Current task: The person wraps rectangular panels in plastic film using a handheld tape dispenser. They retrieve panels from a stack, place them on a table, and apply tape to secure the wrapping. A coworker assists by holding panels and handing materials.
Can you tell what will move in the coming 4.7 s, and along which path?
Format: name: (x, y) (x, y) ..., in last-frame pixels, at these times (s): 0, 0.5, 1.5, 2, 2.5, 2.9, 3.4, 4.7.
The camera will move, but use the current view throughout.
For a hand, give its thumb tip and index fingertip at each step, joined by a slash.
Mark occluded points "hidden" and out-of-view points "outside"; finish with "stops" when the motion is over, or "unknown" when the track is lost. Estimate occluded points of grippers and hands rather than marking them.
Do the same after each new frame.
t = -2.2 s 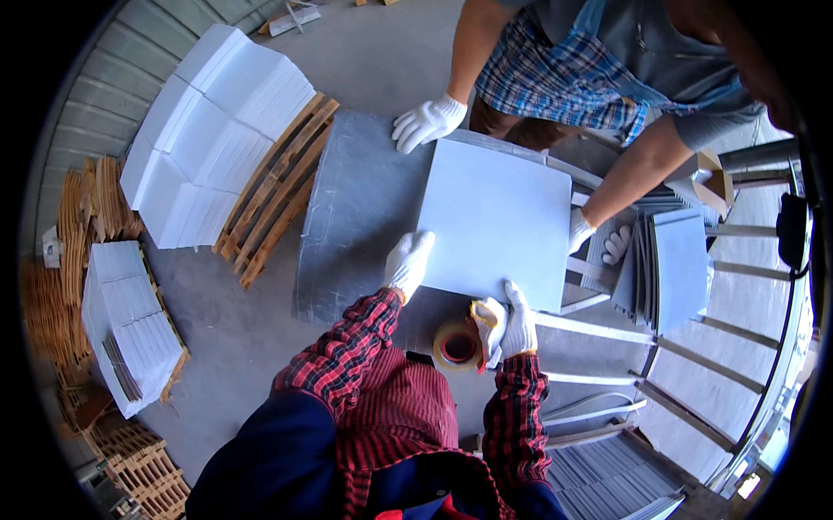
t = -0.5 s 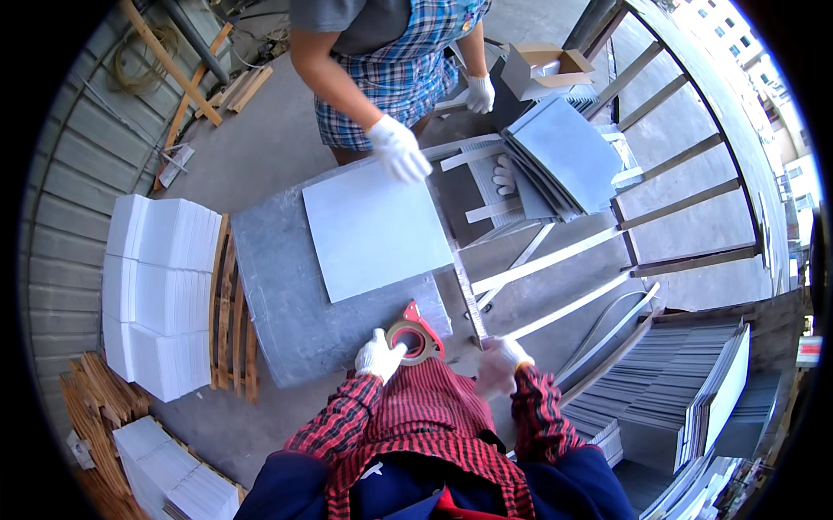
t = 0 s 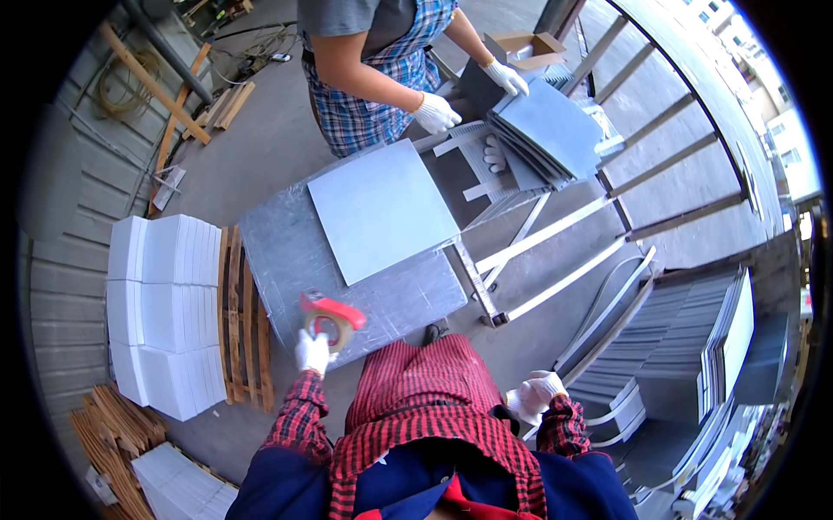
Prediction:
red tape dispenser: (329, 321) (290, 314) hidden hidden hidden (320, 326) stops
loose white work glove: (523, 403) (500, 438) (543, 447) (568, 454) (583, 458) (580, 471) (621, 454) (663, 401)
left hand: (323, 333)/(314, 332) (286, 316)/(273, 324) (555, 371)/(552, 365) (616, 384)/(610, 378) (685, 371)/(674, 361) (683, 364)/(668, 351) (682, 374)/(673, 361) (683, 372)/(679, 365)
right hand: (525, 383)/(527, 379) (509, 419)/(516, 412) (545, 445)/(545, 441) (569, 456)/(569, 451) (583, 452)/(580, 448) (582, 463)/(579, 459) (622, 448)/(621, 443) (665, 387)/(659, 389)

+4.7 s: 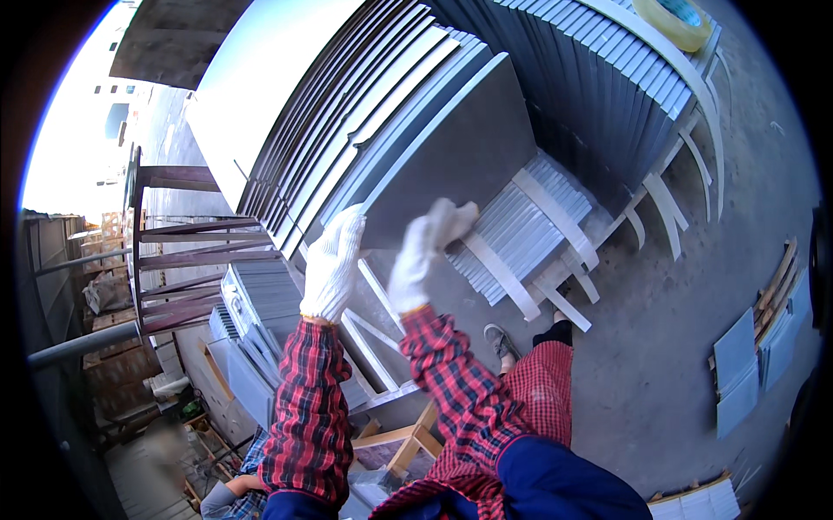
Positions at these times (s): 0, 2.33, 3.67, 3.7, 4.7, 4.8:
loose white work glove: (449, 224) (491, 360) hidden hidden hidden hidden
gray square panel: (449, 156) (473, 452) (379, 470) (374, 469) (408, 469) (410, 468)
left hand: (356, 221)/(359, 210) (414, 496)/(412, 478) (394, 518)/(396, 505) (394, 517)/(395, 505) (427, 509)/(437, 501) (426, 510)/(432, 500)
right hand: (420, 224)/(444, 199) (494, 422)/(497, 413) (363, 464)/(365, 448) (358, 465)/(360, 448) (359, 465)/(370, 455) (362, 460)/(375, 451)

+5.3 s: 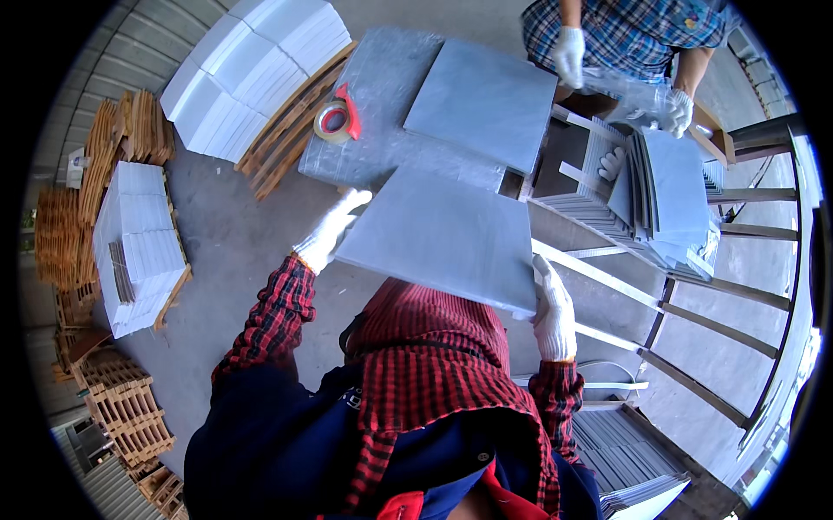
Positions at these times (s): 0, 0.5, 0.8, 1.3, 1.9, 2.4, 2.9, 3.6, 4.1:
gray square panel: (445, 237) (463, 180) (483, 147) (474, 152) (461, 172) (472, 165) (472, 168) (472, 106) (470, 98)
left hand: (350, 193)/(367, 196) (327, 136)/(379, 137) (398, 132)/(396, 117) (393, 131)/(372, 121) (383, 151)/(365, 137) (395, 166)/(395, 156) (409, 171)/(413, 166) (431, 117)/(423, 121) (438, 92)/(421, 102)
right hand: (548, 271)/(538, 258) (597, 210)/(561, 195) (596, 168)/(567, 166) (583, 177)/(556, 175) (562, 207)/(548, 195) (546, 222)/(558, 200) (521, 234)/(522, 230) (548, 154)/(540, 163) (542, 138)/(536, 151)

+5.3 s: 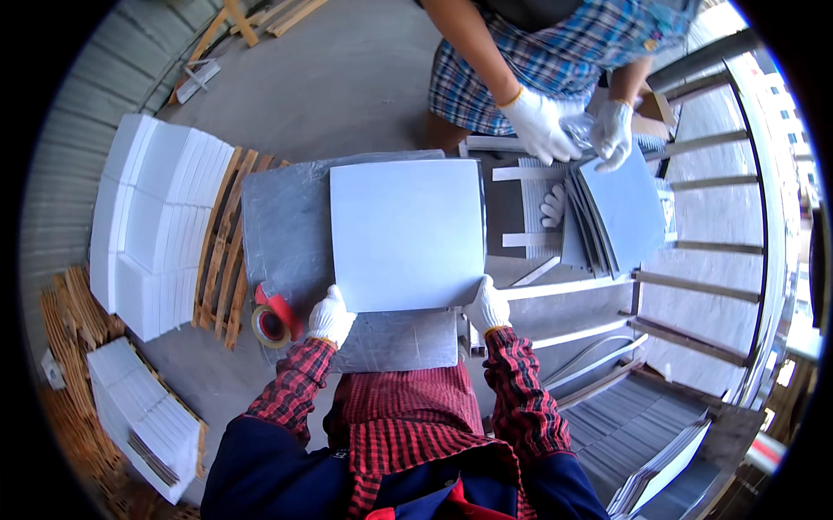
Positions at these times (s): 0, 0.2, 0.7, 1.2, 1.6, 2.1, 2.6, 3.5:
loose white work glove: hidden hidden (543, 482) (543, 482) (543, 482) (543, 482) (543, 482) (599, 501)
gray square panel: (407, 234) (420, 232) (434, 263) (434, 263) hidden hidden hidden hidden
left hand: (354, 310)/(335, 294) (350, 310)/(331, 291) (390, 336)/(376, 329) (502, 467)/(506, 448) (555, 476)/(559, 462) (609, 495)/(609, 502) (611, 490)/(613, 496) (614, 492)/(615, 490)
right hand: (468, 299)/(485, 286) (468, 297)/(482, 285) (470, 396)/(477, 384) (467, 470)/(469, 467) (478, 468)/(475, 466) (529, 468)/(529, 472) (546, 467)/(549, 471) (616, 489)/(616, 490)

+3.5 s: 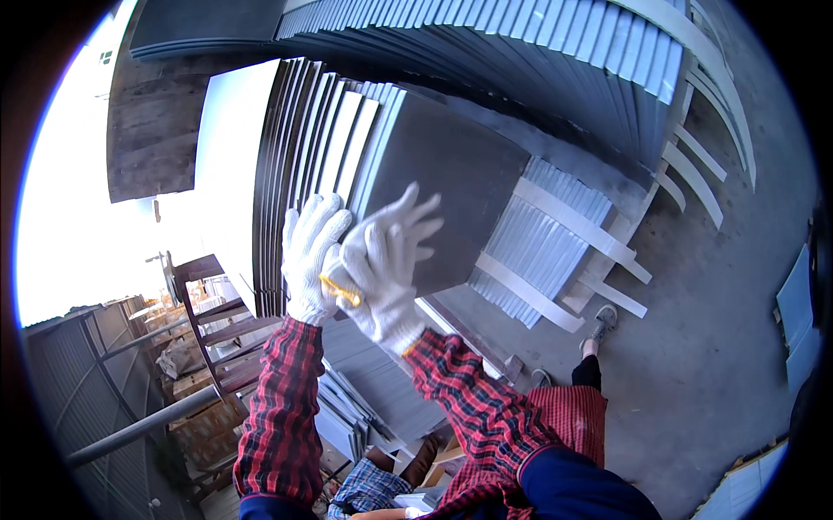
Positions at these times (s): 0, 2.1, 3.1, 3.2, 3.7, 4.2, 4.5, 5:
loose white work glove: (388, 234) (442, 286) outside stops
gray square panel: (449, 182) (449, 182) (449, 182) (449, 182) (502, 233) (476, 338) (515, 363) (531, 447)
left hand: (343, 244)/(344, 213) (344, 240)/(351, 208) (356, 232)/(356, 204) (356, 234)/(355, 208) (363, 228)/(358, 201) (471, 416)/(482, 400) (484, 444)/(497, 415) outside/(500, 497)
right hand: (335, 293)/(338, 254) (437, 289)/(436, 277) (443, 162)/(388, 135) (448, 162)/(391, 137) (494, 208)/(468, 199) (459, 378)/(465, 350) (464, 357)/(488, 330) (488, 425)/(524, 402)

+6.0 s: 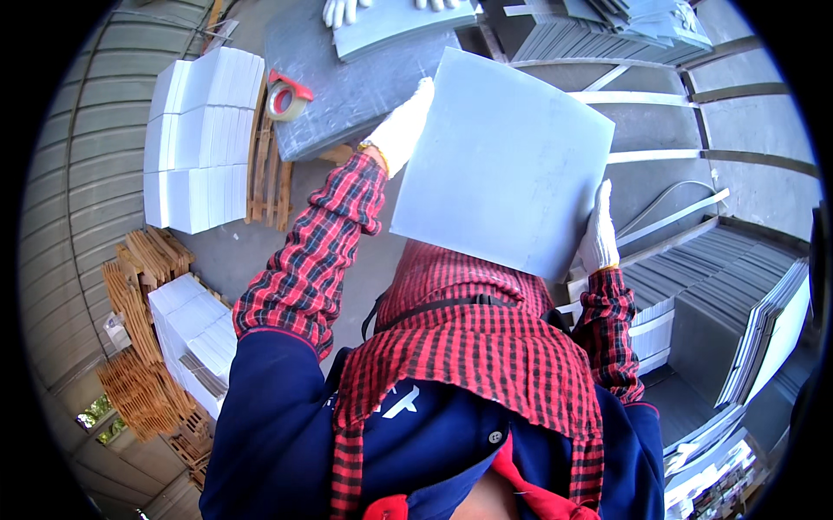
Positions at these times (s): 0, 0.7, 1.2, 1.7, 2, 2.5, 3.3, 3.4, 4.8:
gray square panel: (501, 165) (509, 79) (444, 110) (443, 148) (453, 142) (452, 149) (448, 152) (444, 152) (452, 146)
left hand: (430, 119)/(434, 90) (352, 19)/(376, 21) (353, 69)/(360, 75) (368, 115)/(368, 122) (405, 125)/(384, 111) (421, 202)/(407, 169) (376, 175)/(357, 176) (379, 172)/(354, 175) (383, 160)/(381, 169)
right hand: (610, 183)/(586, 191) (610, 99)/(612, 100) (549, 78)/(546, 100) (543, 133)/(511, 155) (531, 131)/(518, 157) (525, 124)/(509, 145) (523, 136)/(514, 157) (523, 138)/(514, 159) (526, 198)/(512, 204)

